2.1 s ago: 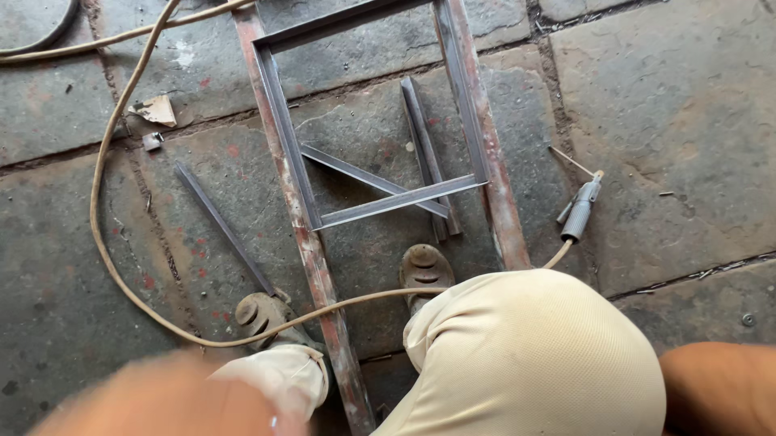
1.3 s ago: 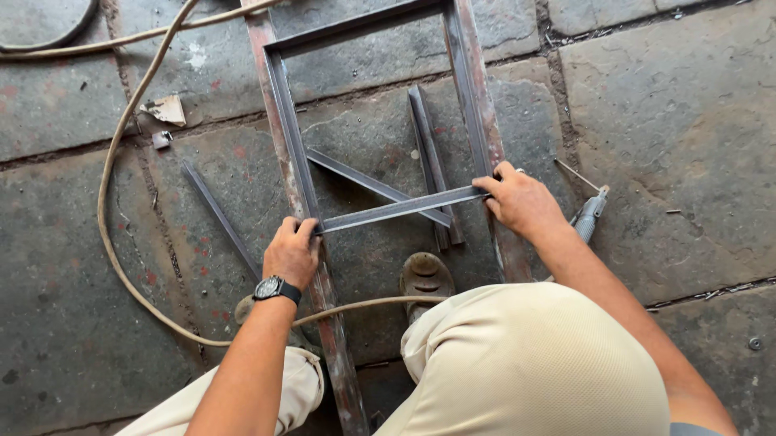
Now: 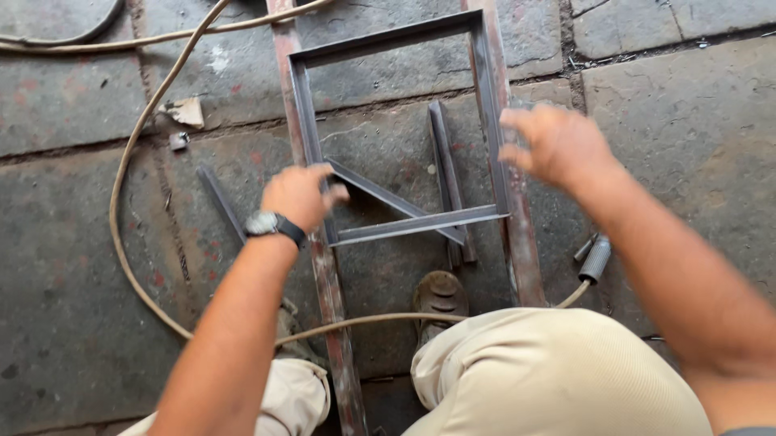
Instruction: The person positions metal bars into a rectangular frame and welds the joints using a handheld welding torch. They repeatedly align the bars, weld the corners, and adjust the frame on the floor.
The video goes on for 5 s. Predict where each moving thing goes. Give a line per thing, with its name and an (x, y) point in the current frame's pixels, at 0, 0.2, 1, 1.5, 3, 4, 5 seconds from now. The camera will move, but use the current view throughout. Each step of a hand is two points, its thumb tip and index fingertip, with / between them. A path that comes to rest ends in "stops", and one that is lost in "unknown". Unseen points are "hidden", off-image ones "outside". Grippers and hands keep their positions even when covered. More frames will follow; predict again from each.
gray welding electrode holder with cable: (595, 257) (595, 257) (595, 257) (595, 257) (595, 257) (595, 225) (564, 225)
left hand: (346, 191)/(328, 168) (322, 88)/(299, 71) (303, 75)/(294, 52) (303, 73)/(296, 51) (319, 69)/(285, 38) (410, 234)/(407, 229) (412, 236)/(408, 230)
right hand: (502, 156)/(507, 120) (494, 56)/(507, 29) (475, 45)/(490, 23) (476, 44)/(490, 24) (501, 52)/(527, 9) (587, 225)/(582, 223) (560, 215)/(580, 188)

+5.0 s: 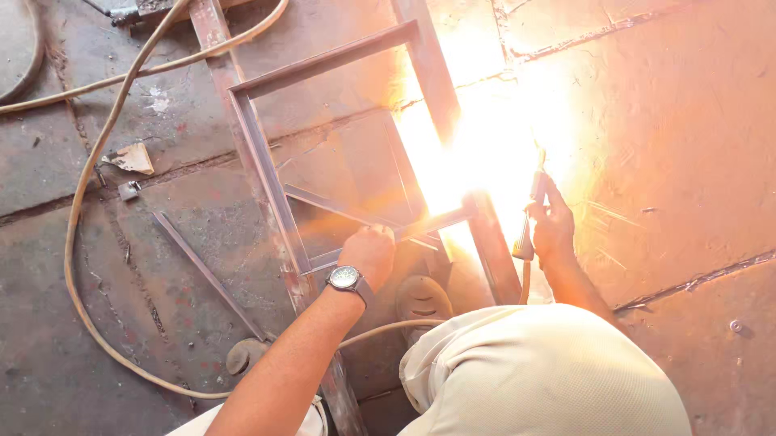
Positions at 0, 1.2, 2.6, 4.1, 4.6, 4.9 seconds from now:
gray welding electrode holder with cable: (532, 216) (528, 217) (531, 220) (525, 273) stops
right hand: (528, 205)/(543, 175) (518, 209)/(538, 181) (523, 213)/(535, 188) (505, 294)/(544, 253) (508, 296)/(546, 252) (506, 290)/(544, 251)

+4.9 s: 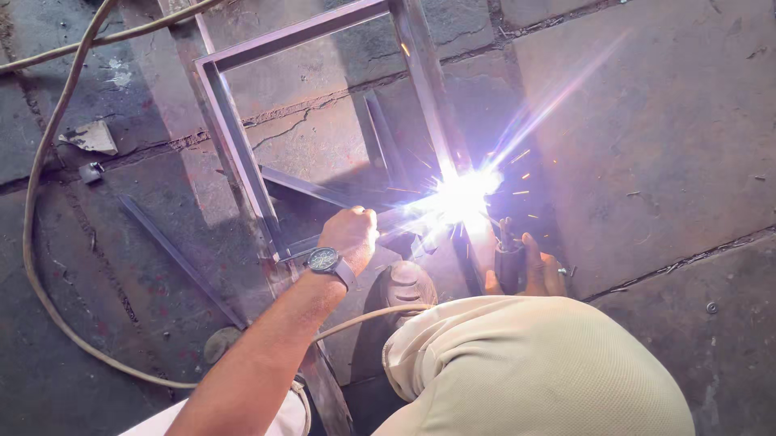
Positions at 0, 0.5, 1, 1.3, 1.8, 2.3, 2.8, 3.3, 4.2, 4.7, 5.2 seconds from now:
rectangular steel angle frame: (330, 127) (330, 127) (335, 125) (335, 125) (352, 123) (350, 120) (353, 119) (353, 120) (349, 126) (351, 126) (357, 123)
gray welding electrode holder with cable: (509, 257) (509, 255) (558, 241) (530, 176) (389, 273) (384, 286) (384, 280) (387, 279) (370, 272) stops
left hand: (376, 233)/(369, 228) (376, 233)/(368, 227) (373, 231)/(369, 226) (376, 228)/(366, 223) (269, 214)/(259, 221) (314, 244)/(294, 258) (310, 244)/(296, 244) (313, 242)/(298, 247) (293, 216)/(262, 234) stops
right hand: (491, 275)/(530, 236) (492, 271)/(528, 234) (518, 253)/(584, 215) (503, 193)/(550, 127) (399, 288)/(361, 282) (394, 297)/(355, 300) (401, 300)/(358, 294) (401, 299)/(358, 290) (385, 286)/(342, 282) stops

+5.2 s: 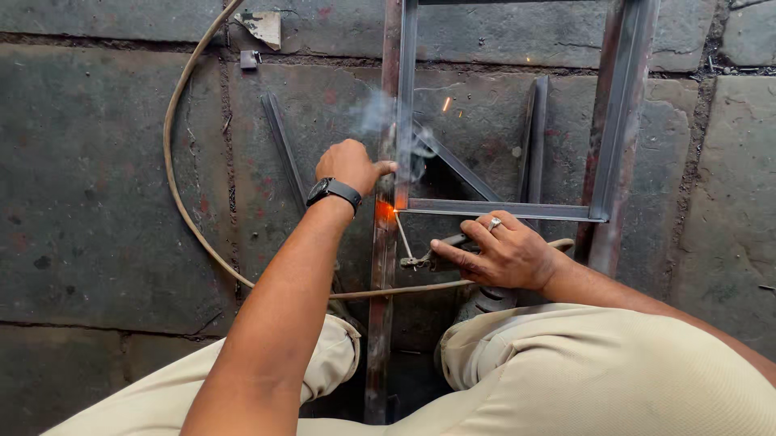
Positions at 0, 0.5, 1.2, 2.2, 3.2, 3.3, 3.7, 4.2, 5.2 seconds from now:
left hand: (390, 166)/(360, 170) (394, 170)/(361, 170) (399, 166)/(373, 163) (405, 165)/(387, 151) (408, 165)/(387, 150) (408, 166)/(387, 151) (408, 167)/(387, 154) (409, 167)/(388, 154) (405, 161)/(387, 152)
right hand: (463, 270)/(434, 246) (461, 270)/(431, 242) (468, 268)/(429, 245) (466, 260)/(420, 253) (472, 262)/(439, 241) (469, 264)/(436, 241) (465, 263)/(432, 238) (465, 260)/(435, 234) (463, 261)/(439, 243)

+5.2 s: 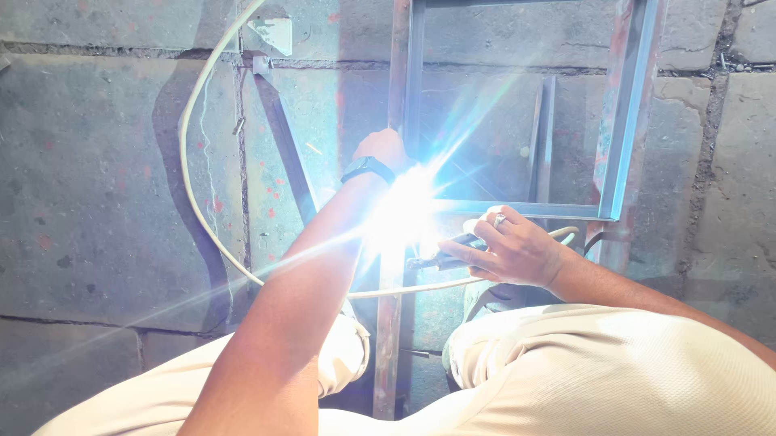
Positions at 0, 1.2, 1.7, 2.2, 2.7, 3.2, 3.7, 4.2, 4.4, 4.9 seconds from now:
rectangular steel angle frame: (520, 102) (520, 103) (519, 102) (519, 103) (519, 105) (521, 104) (514, 100) (506, 101) (506, 101) (492, 118)
gray welding electrode holder with cable: (464, 248) (464, 248) (464, 247) (464, 250) (461, 249) (464, 249) (689, 222) (761, 170) (726, 128) (670, 89)
left hand: (413, 162)/(396, 153) (406, 151)/(397, 150) (413, 153)/(396, 147) (414, 169)/(395, 160) (414, 169)/(393, 158) (413, 168)/(392, 155) (414, 155)/(393, 142) (439, 76)/(424, 76) (487, 50)/(478, 43) (579, 29)/(581, 15)
right hand: (471, 261)/(447, 242) (470, 262)/(438, 240) (475, 261)/(443, 240) (469, 268)/(437, 245) (469, 264)/(434, 242) (468, 266)/(437, 241) (648, 229)/(737, 188) (757, 160)/outside (743, 108)/(745, 97) (702, 60)/(667, 51)

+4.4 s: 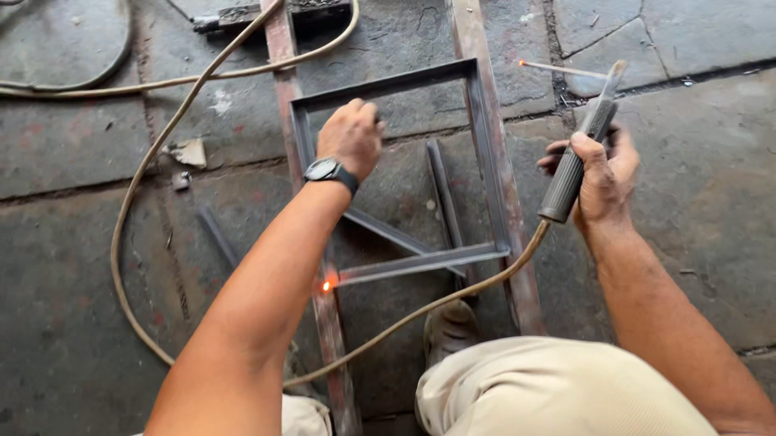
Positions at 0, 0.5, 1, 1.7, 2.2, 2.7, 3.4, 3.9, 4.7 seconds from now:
gray welding electrode holder with cable: (580, 155) (534, 126) (510, 104) (502, 107) (506, 105) (506, 107) (505, 105) (557, 151) (557, 136)
left hand: (381, 127)/(372, 124) (454, 94)/(452, 83) (466, 94)/(464, 88) (470, 93)/(467, 87) (472, 89)/(468, 83) (469, 90)/(466, 84) (466, 89)/(464, 82) (436, 97)/(426, 93) (440, 95)/(440, 96)
right hand: (583, 139)/(586, 128) (547, 105)/(523, 101) (520, 82)/(499, 82) (506, 88)/(498, 76) (507, 87)/(497, 76) (511, 90)/(503, 78) (511, 86)/(502, 76) (564, 126)/(561, 135) (489, 119)/(501, 121)

